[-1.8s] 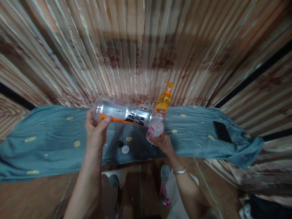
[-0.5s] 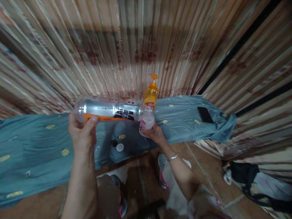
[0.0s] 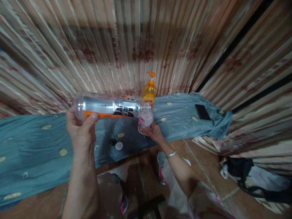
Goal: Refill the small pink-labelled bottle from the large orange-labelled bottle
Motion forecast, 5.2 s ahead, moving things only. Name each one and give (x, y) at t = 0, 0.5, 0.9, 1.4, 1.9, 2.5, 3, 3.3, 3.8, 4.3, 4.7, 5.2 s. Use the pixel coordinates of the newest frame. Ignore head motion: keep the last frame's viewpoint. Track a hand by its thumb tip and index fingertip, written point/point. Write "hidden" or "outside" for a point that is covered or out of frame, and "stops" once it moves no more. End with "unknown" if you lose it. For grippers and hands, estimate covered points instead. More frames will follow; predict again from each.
left hand: (99, 114)/(82, 108) (99, 112)/(82, 105) (100, 111)/(82, 103) (99, 109)/(82, 104) (99, 112)/(81, 104) (100, 112)/(82, 103) (100, 114)/(81, 102) stops

